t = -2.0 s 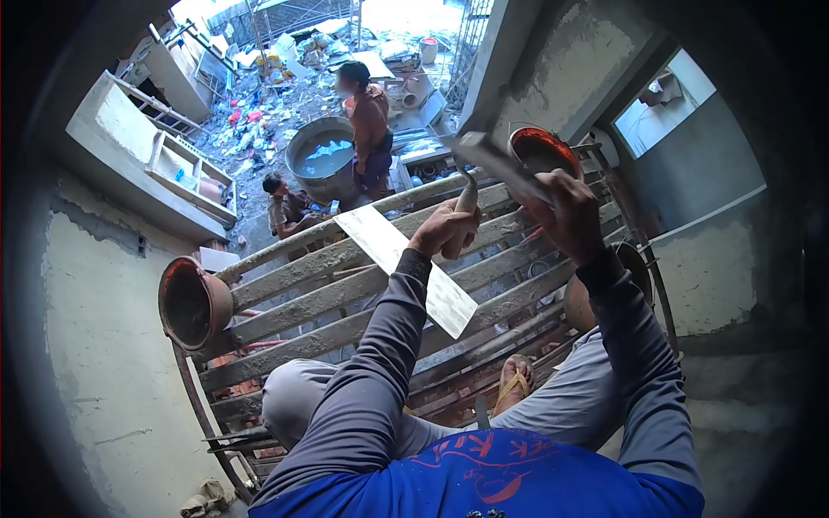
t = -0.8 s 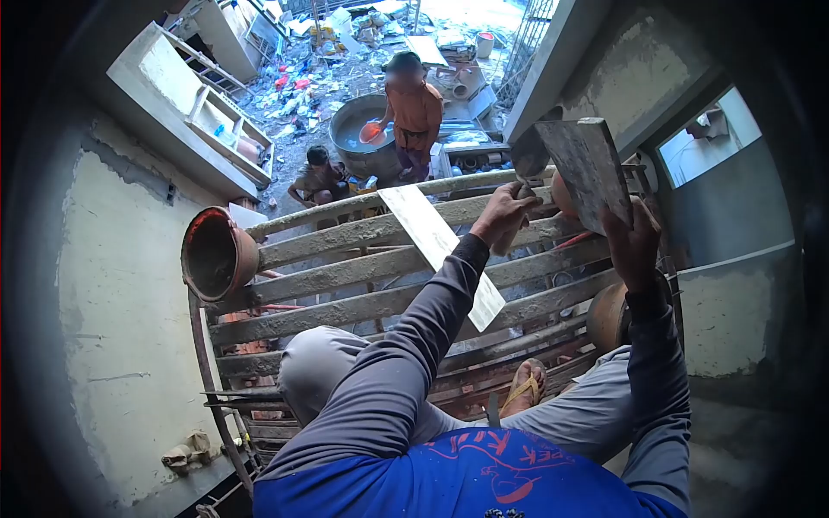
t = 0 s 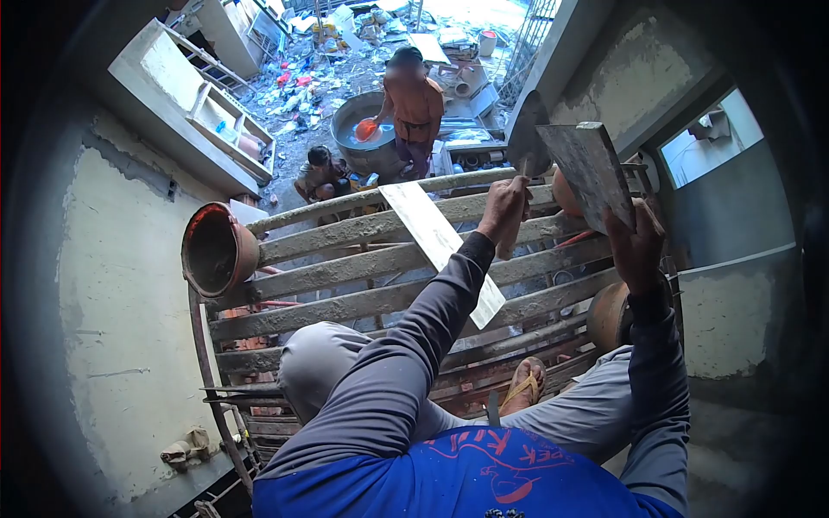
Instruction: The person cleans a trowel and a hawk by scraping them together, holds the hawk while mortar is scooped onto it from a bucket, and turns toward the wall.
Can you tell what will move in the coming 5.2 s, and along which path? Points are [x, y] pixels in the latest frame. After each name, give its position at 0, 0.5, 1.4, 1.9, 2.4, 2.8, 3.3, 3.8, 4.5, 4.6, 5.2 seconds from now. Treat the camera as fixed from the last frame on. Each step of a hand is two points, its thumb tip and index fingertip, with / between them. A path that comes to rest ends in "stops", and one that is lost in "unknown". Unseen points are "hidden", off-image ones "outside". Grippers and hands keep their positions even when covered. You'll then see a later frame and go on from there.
pointed trowel with wooden handle: [525, 166] [527, 168] [539, 172] [539, 181] [545, 149] [526, 161] [523, 155] [550, 140] [548, 158] [550, 160] [543, 165]
small grey wooden hawk board: [587, 176] [588, 175] [586, 175] [567, 175] [556, 183] [575, 175] [569, 177] [566, 178] [554, 180] [560, 176] [551, 174]
left hand: [522, 177]/[529, 199] [521, 175]/[528, 201] [541, 193]/[540, 203] [546, 199]/[547, 193] [540, 195]/[539, 198] [527, 176]/[531, 199] [518, 168]/[532, 192] [546, 188]/[549, 190] [544, 204]/[544, 192] [542, 205]/[542, 194] [538, 192]/[535, 201]
right hand: [611, 211]/[620, 206] [611, 210]/[620, 205] [609, 211]/[618, 205] [596, 210]/[601, 201] [580, 212]/[585, 205] [599, 211]/[607, 199] [593, 214]/[604, 201] [591, 210]/[596, 203] [583, 205]/[586, 200] [585, 206]/[588, 199] [572, 205]/[576, 197]

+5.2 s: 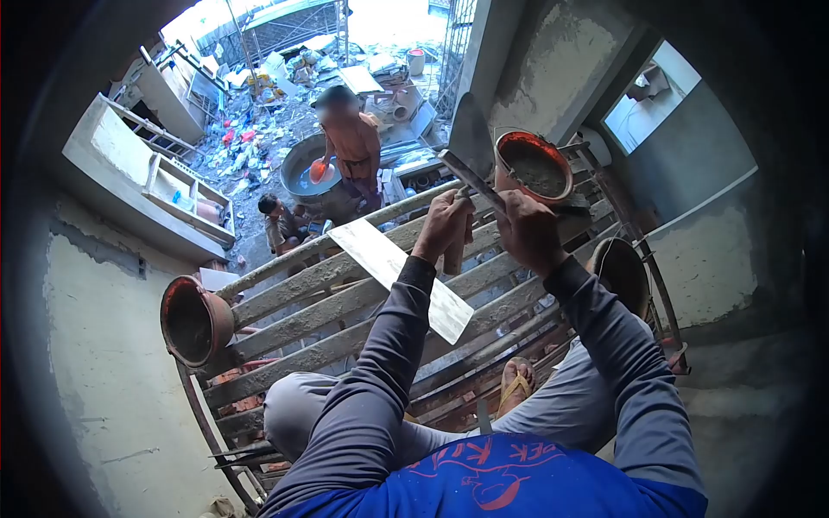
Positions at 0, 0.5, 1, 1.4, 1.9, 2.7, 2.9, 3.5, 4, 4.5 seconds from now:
pointed trowel with wooden handle: [468, 175] [460, 176] [459, 172] [448, 170] [452, 174] [456, 168] [448, 161] [452, 155] [453, 155] [467, 164]
small grey wooden hawk board: [474, 183] [490, 164] [483, 171] [497, 192] [515, 178] [537, 160] [513, 219] [533, 163] [528, 163] [498, 170]
left hand: [469, 202]/[469, 211] [468, 203]/[468, 211] [468, 194]/[471, 201] [455, 191]/[458, 199] [457, 202]/[459, 208] [459, 200]/[460, 204] [452, 198]/[454, 200] [454, 192]/[458, 194] [457, 188]/[458, 192] [484, 183]/[484, 191]
right hand: [502, 207]/[504, 198] [512, 197]/[518, 184] [503, 204]/[510, 190] [526, 208]/[532, 185] [537, 208]/[541, 189] [547, 204]/[557, 193] [537, 239]/[541, 223] [544, 209]/[553, 193] [547, 199]/[555, 184] [523, 206]/[526, 186]

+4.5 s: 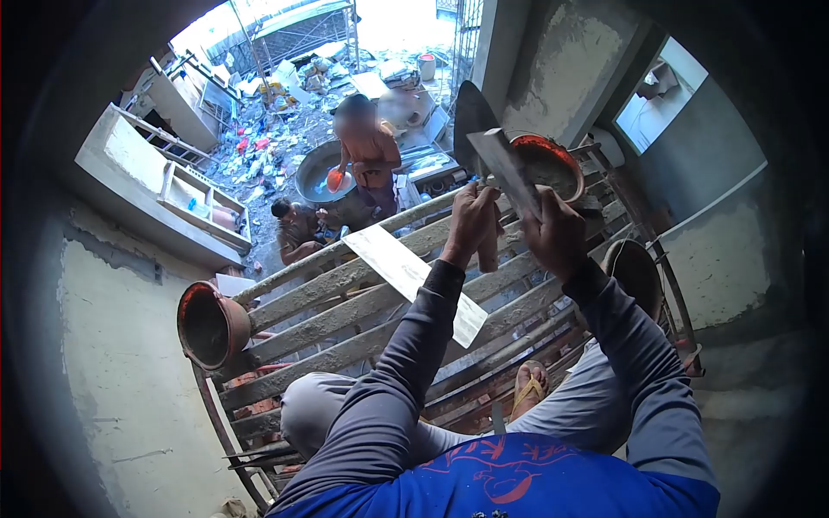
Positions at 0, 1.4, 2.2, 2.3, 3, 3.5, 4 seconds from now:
pointed trowel with wooden handle: [477, 170] [448, 167] [451, 168] [456, 168] [484, 185] [485, 199] [492, 189]
small grey wooden hawk board: [506, 175] [528, 176] [520, 181] [519, 180] [516, 162] [506, 183] [509, 172]
left hand: [494, 189]/[494, 196] [450, 168]/[467, 178] [450, 169]/[467, 184] [455, 169]/[470, 185] [455, 172]/[490, 194] [465, 177]/[489, 191] [472, 176]/[481, 191]
right hand: [532, 210]/[534, 191] [552, 209]/[559, 191] [544, 212]/[554, 202] [544, 213]/[553, 202] [538, 196]/[545, 176] [533, 202]/[540, 184] [538, 204]/[543, 189]

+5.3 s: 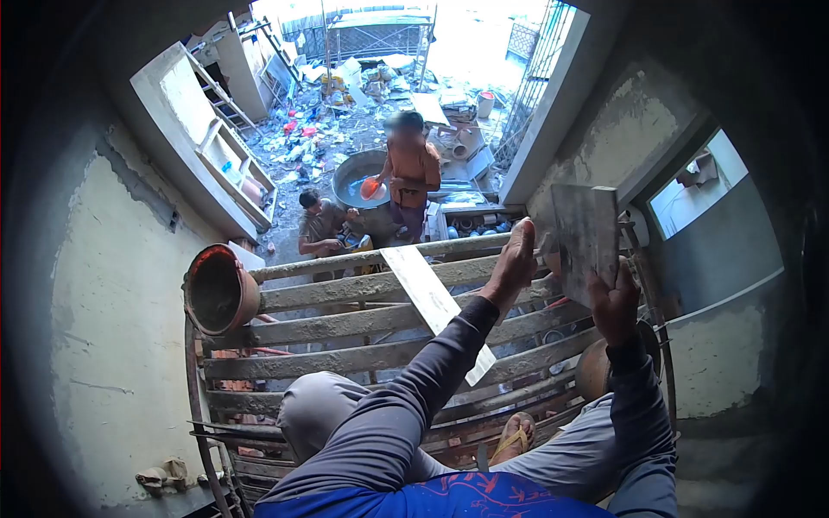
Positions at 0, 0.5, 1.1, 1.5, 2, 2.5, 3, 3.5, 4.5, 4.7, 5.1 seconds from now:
pointed trowel with wooden handle: [544, 246] [538, 237] [536, 252] [513, 248] [520, 245] [525, 219] [604, 227] [604, 248] [595, 258] [617, 251] [595, 252]
small grey wooden hawk board: [586, 242] [565, 255] [565, 252] [659, 234] [542, 355] [545, 369] stops
left hand: [527, 224]/[533, 225] [525, 220]/[530, 217] [523, 222]/[538, 227] [507, 211]/[520, 226] [505, 208]/[519, 213] [528, 215]/[528, 227] [554, 249]/[532, 241] [445, 217]/[429, 209] [398, 221]/[391, 228] [418, 182]/[405, 177] [511, 264]/[515, 229]
right hand: [590, 275]/[601, 258] [583, 278]/[593, 261] [582, 278]/[590, 267] [654, 253]/[659, 250] [553, 363]/[551, 353] [554, 306]/[553, 311] [615, 264]/[624, 257] [619, 259]/[625, 254] [605, 270]/[606, 265] [632, 256]/[634, 249] [601, 268]/[603, 258]

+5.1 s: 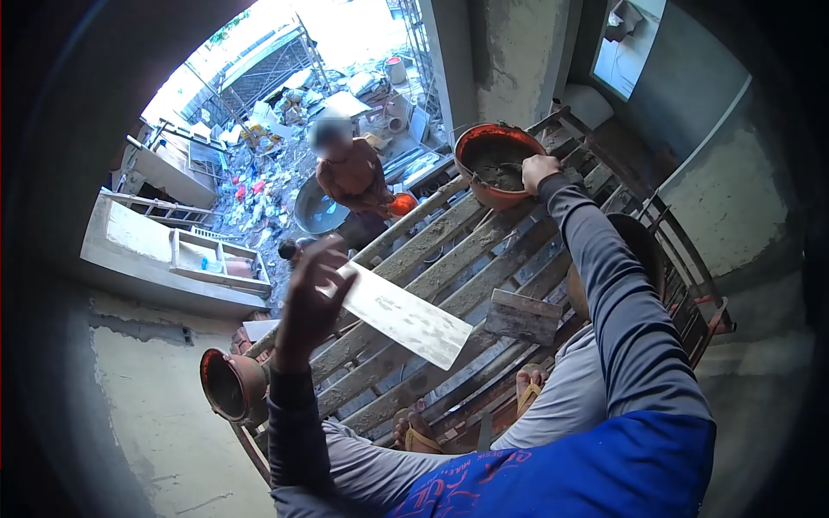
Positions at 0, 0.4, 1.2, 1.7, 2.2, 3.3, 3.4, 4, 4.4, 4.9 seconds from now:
pointed trowel with wooden handle: [513, 172] [520, 139] [516, 165] [528, 173] [527, 171] [490, 215] [485, 212] [529, 271] [532, 267] [529, 251]
long white rectangular plastering float: [399, 313] [399, 313] [399, 313] [399, 313] [399, 313] [399, 313] [399, 313] [395, 314] [397, 312] [378, 283]
orange bucket of mortar: [500, 164] [500, 164] [500, 164] [498, 159] [499, 159] [484, 263] [484, 262] [490, 257] stops
left hand: [354, 278]/[340, 243] [362, 330]/[348, 291] [362, 325]/[353, 286] [361, 321]/[352, 283] [350, 309]/[338, 275] [338, 320]/[322, 284] [330, 321]/[317, 292] [389, 325]/[385, 329] [376, 309]/[379, 307] [370, 284]/[370, 280]
right hand: [532, 184]/[531, 172] [551, 146]/[551, 136] [535, 173]/[538, 165] [474, 180]/[482, 165] [450, 166]/[468, 155] [478, 222]/[480, 244] [472, 219]/[474, 240] [496, 249]/[508, 234] [553, 293]/[557, 279] [546, 257]/[547, 254]

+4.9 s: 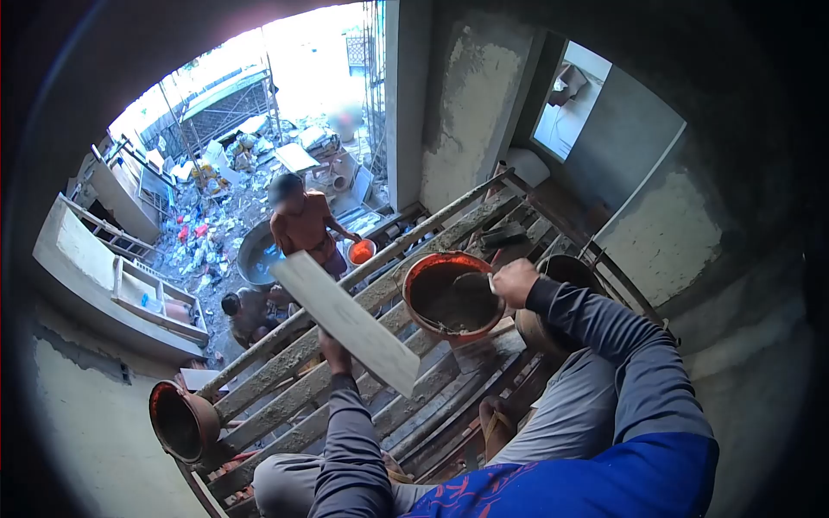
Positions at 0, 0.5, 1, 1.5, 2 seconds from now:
pointed trowel with wooden handle: [487, 287] [500, 298] [470, 313] [471, 318] [481, 290]
long white rectangular plastering float: [346, 321] [369, 294] [380, 307] [374, 298] [375, 292]
left hand: [337, 322]/[337, 318] [358, 297]/[371, 288] [365, 302]/[375, 292] [352, 299]/[373, 289] [361, 293]/[375, 284]
right hand: [504, 290]/[504, 288] [518, 303]/[520, 297] [481, 342]/[487, 341] [483, 351]/[486, 350] [495, 332]/[499, 333]

